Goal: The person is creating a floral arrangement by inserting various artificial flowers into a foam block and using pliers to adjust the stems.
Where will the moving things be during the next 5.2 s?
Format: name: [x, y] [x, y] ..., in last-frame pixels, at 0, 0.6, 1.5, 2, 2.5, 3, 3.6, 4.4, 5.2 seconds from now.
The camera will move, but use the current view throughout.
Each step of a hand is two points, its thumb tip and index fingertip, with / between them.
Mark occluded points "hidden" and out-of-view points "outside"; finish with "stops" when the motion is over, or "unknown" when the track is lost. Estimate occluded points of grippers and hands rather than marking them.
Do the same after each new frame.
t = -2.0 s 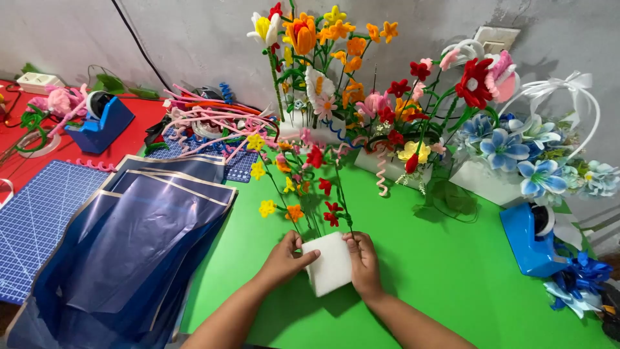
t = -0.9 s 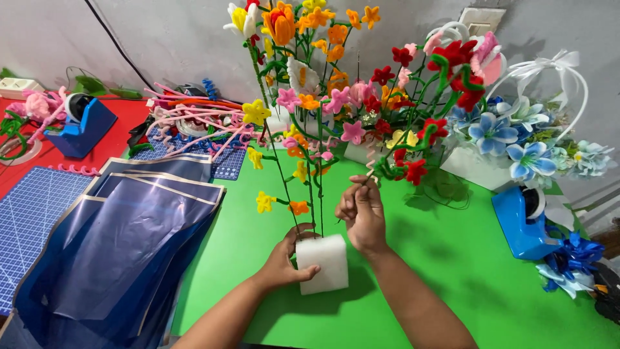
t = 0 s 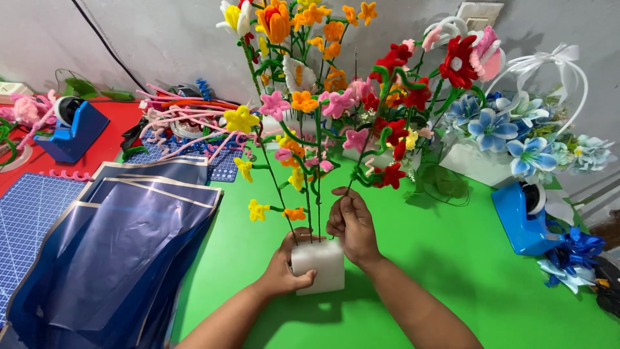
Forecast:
stem of small red flowers: [378, 136] [365, 140] [355, 144] [375, 137] [405, 148] [379, 143] [340, 160] [343, 162] [347, 161]
right hand: [344, 198]/[333, 195] [337, 207]/[327, 208] [330, 210]/[322, 213] [341, 208]/[330, 208] [352, 209]/[343, 209] [342, 212]/[331, 212] [323, 219]/[317, 209] [356, 201]/[366, 189] [327, 201]/[333, 200]

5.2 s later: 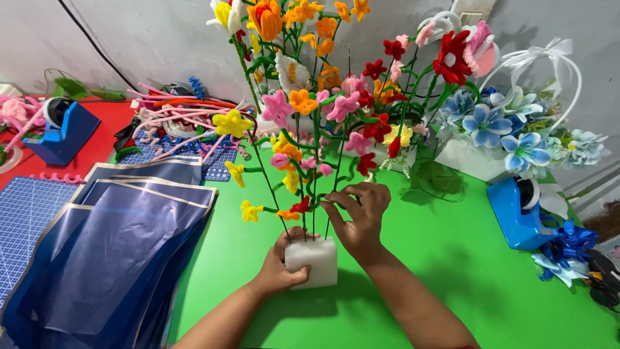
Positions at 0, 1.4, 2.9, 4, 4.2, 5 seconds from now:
stem of small red flowers: [342, 160] [334, 163] [345, 164] [350, 168] stops
right hand: [322, 200]/[328, 199] [307, 225]/[320, 209] [341, 206]/[343, 193] [340, 207]/[341, 201] [336, 203]/[330, 198] [325, 210]/[324, 194]

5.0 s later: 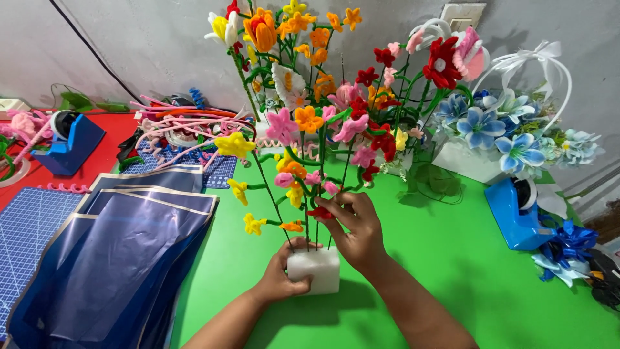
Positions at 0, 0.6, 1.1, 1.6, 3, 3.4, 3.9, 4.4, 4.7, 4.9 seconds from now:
white foam block with flower stems: [315, 271] [314, 271] [310, 266] [311, 269] [311, 269] [311, 269] [311, 265] [312, 267] [307, 261] [306, 259]
stem of small red flowers: [347, 173] [348, 174] [328, 173] [332, 174] [325, 169] [323, 167] [317, 163] [325, 167] [287, 137] [287, 137]
left hand: [311, 280]/[309, 243] [310, 280]/[309, 245] [305, 272]/[300, 238] [307, 275]/[303, 239] [308, 274]/[302, 239] [308, 273]/[303, 236] [307, 268]/[301, 232] [308, 272]/[302, 235] [305, 265]/[294, 229] [303, 264]/[292, 229]
right hand: [322, 214]/[321, 198] [325, 217]/[326, 206] [353, 205]/[355, 192] [341, 188]/[340, 200] [344, 191]/[345, 184] [340, 197]/[334, 197] [334, 207]/[327, 211] [336, 202]/[348, 182] [327, 217]/[338, 184] [319, 245]/[312, 202]

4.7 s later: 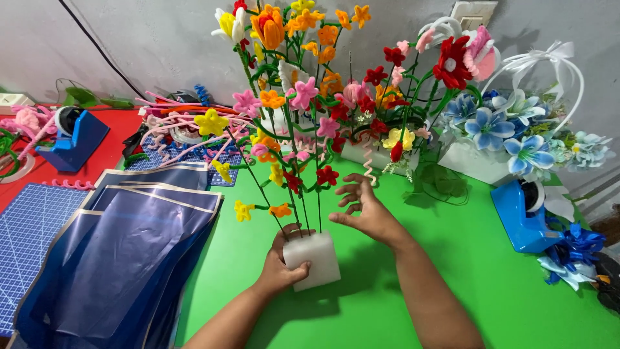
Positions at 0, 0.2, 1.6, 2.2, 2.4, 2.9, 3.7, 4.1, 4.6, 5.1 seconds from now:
white foam block with flower stems: [312, 261] [311, 259] [297, 242] [300, 244] [303, 251] [310, 259] [313, 259] [324, 259] [328, 247] [323, 252]
left hand: [309, 265]/[299, 228] [308, 264]/[297, 228] [297, 245]/[281, 209] [297, 248]/[281, 216] [299, 252]/[285, 219] [308, 264]/[301, 228] [310, 262]/[300, 224] [320, 260]/[306, 223] [324, 246]/[308, 213] [321, 254]/[308, 217]
right hand: [332, 217]/[344, 183] [324, 245]/[317, 201] [307, 242]/[305, 214] [310, 245]/[306, 216] [311, 256]/[311, 223] [343, 222]/[321, 237] [342, 207]/[327, 234] [348, 198]/[338, 206] [353, 194]/[351, 193] [342, 199]/[341, 198]

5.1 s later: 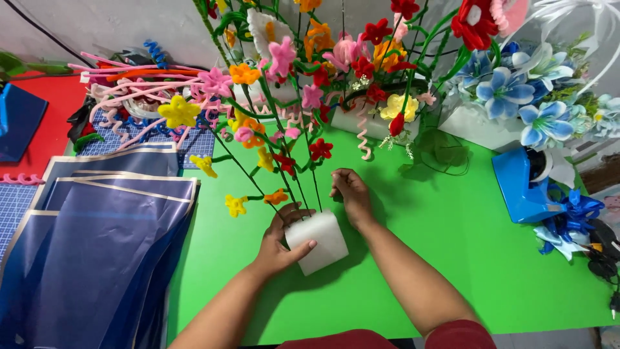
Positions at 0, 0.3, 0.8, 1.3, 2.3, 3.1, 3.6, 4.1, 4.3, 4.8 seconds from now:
right hand: [335, 175]/[333, 174] [335, 176]/[333, 174] [334, 176]/[332, 175] [335, 175]/[332, 174] [336, 175]/[332, 174] [423, 93]/[428, 83] [409, 77]/[411, 72] [416, 73]/[413, 72] [415, 78]/[421, 58] [399, 95]/[410, 92]

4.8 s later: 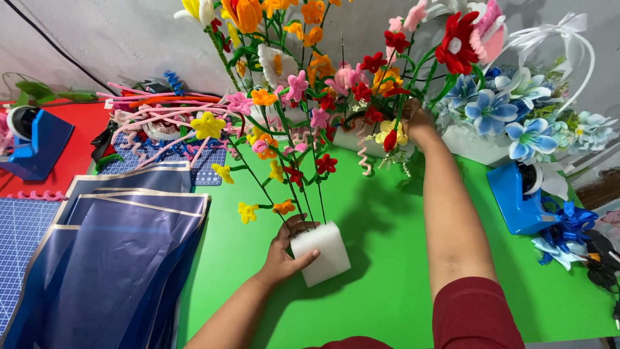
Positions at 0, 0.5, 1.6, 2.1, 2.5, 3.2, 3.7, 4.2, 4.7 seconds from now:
large red flower with bud: [440, 68] [439, 63] [449, 56] [446, 58] [415, 64] [445, 41] [468, 30] [533, 43] [479, 113]
right hand: [398, 116]/[407, 114] [399, 119]/[399, 106] [409, 97]/[400, 109] [408, 98]/[410, 92] [393, 99]/[397, 92] [410, 79]/[409, 79] [428, 66]/[430, 59] [467, 96]/[467, 84] [401, 164]/[406, 152]

